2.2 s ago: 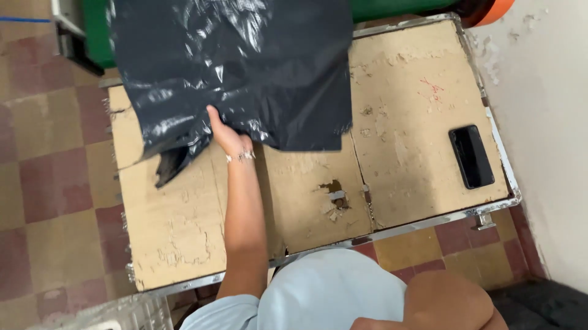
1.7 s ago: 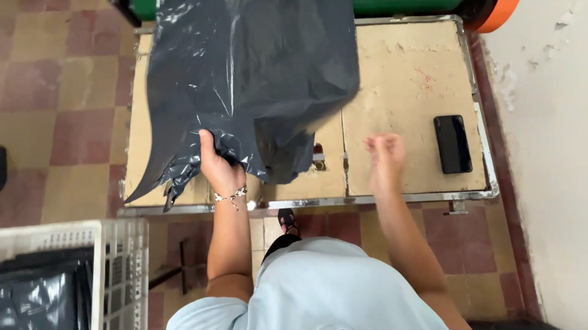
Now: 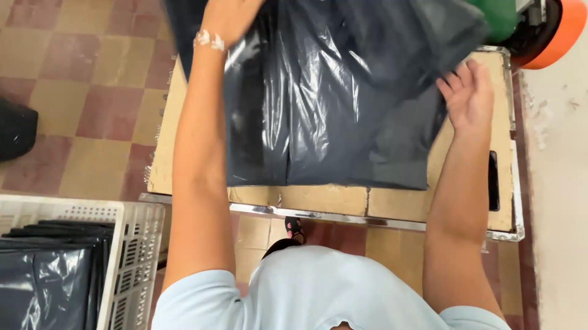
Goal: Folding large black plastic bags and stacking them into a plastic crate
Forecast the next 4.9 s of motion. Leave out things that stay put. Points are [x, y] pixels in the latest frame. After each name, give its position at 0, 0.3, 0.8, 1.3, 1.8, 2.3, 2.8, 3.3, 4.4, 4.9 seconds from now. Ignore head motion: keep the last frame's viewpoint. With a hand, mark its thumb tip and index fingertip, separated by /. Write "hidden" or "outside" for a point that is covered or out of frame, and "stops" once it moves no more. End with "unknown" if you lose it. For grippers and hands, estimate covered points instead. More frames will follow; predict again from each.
large black plastic bag: [326, 82] [313, 91] [316, 105] [318, 109] [316, 110] [317, 99] [314, 103] [315, 95] [312, 88] [311, 94]
left hand: outside/[251, 0] [217, 149]/[203, 161] [209, 158]/[207, 163] [209, 167]/[204, 168] [201, 169]/[199, 166] [282, 176]/[282, 156] [300, 111]/[290, 90] [327, 94]/[321, 75] [325, 89]/[320, 67] [326, 85]/[321, 63]
right hand: [482, 69]/[474, 60] [418, 166]/[431, 169] [427, 172]/[436, 175] [430, 163]/[445, 152] [421, 178]/[431, 162] [323, 190]/[326, 170] [353, 115]/[362, 102] [337, 68]/[347, 53] [337, 100]/[335, 87] [359, 77]/[371, 58]

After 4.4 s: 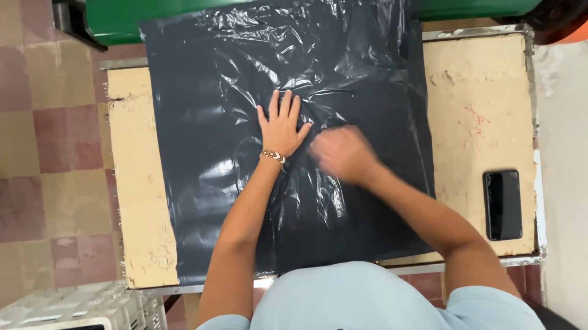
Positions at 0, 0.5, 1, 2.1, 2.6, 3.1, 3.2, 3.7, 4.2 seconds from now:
large black plastic bag: [294, 138] [293, 135] [300, 135] [304, 175] [307, 175] [301, 200] [302, 206] [303, 210] [310, 204]
left hand: [309, 125]/[298, 98] [310, 121]/[298, 93] [304, 112]/[294, 93] [206, 116]/[186, 99] [196, 116]/[188, 108] [166, 226]/[171, 225] [185, 251]/[188, 250] [280, 264]/[264, 230] [242, 219]/[216, 201]
right hand: [328, 156]/[323, 141] [348, 102]/[361, 73] [391, 22]/[402, 11] [401, 101]/[387, 93] [401, 86]/[400, 79] [463, 185]/[456, 183] [445, 216]/[440, 216] [333, 251]/[334, 219] [352, 197]/[378, 173]

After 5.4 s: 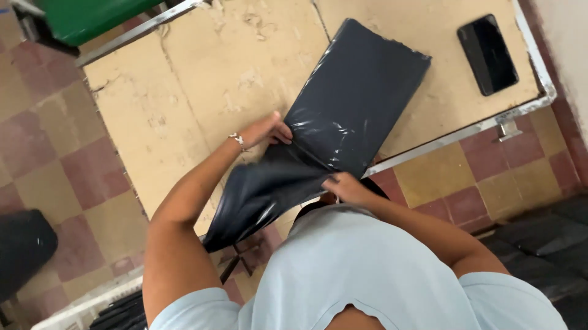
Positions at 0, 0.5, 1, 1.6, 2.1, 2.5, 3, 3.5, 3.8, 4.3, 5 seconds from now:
large black plastic bag: [326, 138] [355, 100] [359, 100] [184, 241] outside outside outside outside outside outside outside
left hand: [277, 114]/[293, 133] [294, 117]/[287, 126] [339, 76]/[331, 63] outside outside outside outside outside outside outside [276, 248]/[263, 232]
right hand: [320, 181]/[320, 182] [363, 153]/[361, 152] [389, 139]/[392, 130] [238, 210]/[235, 197] outside outside outside outside outside outside [339, 137]/[340, 137]

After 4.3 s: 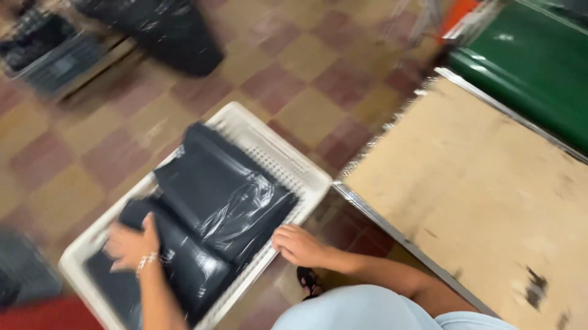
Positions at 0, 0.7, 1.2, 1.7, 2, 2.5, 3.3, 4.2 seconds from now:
large black plastic bag: hidden hidden hidden hidden hidden hidden outside [511, 285]
left hand: [150, 219]/[114, 229] [474, 292]/[471, 272] [495, 316]/[493, 306] [526, 240]/[521, 234] [527, 174]/[524, 177] [559, 139]/[550, 148] [551, 141]/[535, 153] [272, 283]/[284, 275]
right hand: [281, 248]/[278, 253] [549, 299]/[547, 299] [587, 318]/outside outside outside [584, 307]/outside outside outside

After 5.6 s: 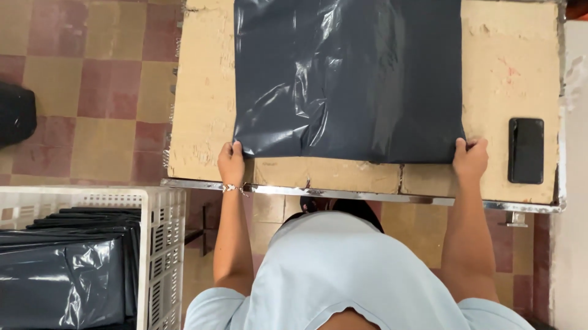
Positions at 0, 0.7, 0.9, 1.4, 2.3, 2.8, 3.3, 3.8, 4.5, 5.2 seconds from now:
large black plastic bag: [349, 69] [347, 81] [349, 77] [346, 87] [347, 77] [346, 110] [347, 114] [344, 116] [339, 120] [345, 117]
left hand: [236, 143]/[235, 157] [285, 149]/[269, 133] [312, 156]/[306, 128] [335, 80]/[331, 57] [359, 58]/[358, 28] [262, 68]/[256, 51] [281, 50]/[274, 28] [248, 46]/[243, 36] [264, 166]/[249, 143] [259, 120]/[236, 102]
right hand: [461, 138]/[467, 144] [411, 155]/[419, 144] [362, 157]/[370, 132] [375, 86]/[389, 60] [441, 4]/outside [463, 63]/[454, 67] [389, 56]/[393, 36] [428, 48]/[429, 39] [414, 167]/[420, 158] [403, 123]/[430, 101]

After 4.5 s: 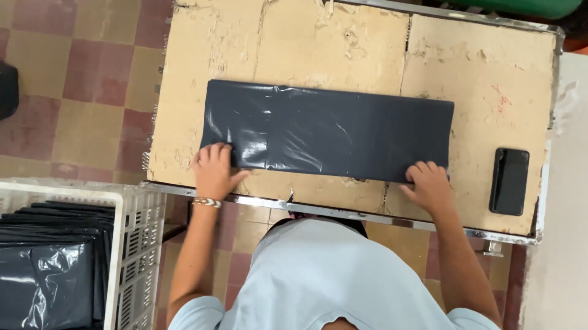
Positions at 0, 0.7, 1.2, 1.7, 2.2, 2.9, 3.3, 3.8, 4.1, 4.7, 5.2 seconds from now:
large black plastic bag: [328, 131] [335, 128] [332, 130] [336, 138] [378, 148] [378, 150] [378, 152] [260, 184] [72, 303] outside outside
left hand: [248, 173]/[234, 148] [247, 124]/[223, 104] [280, 122]/[263, 90] [263, 177]/[261, 175] [312, 118]/[316, 141] [349, 125]/[335, 113] [381, 124]/[378, 111] [218, 262]/[204, 260] outside outside outside
right hand: [400, 185]/[407, 176] [393, 139]/[422, 120] [387, 113]/[408, 90] [285, 190]/[291, 156] [364, 183]/[352, 179] [368, 189]/[367, 189] [369, 194]/[370, 198] [298, 208]/[296, 188] [174, 273]/[155, 255] outside outside

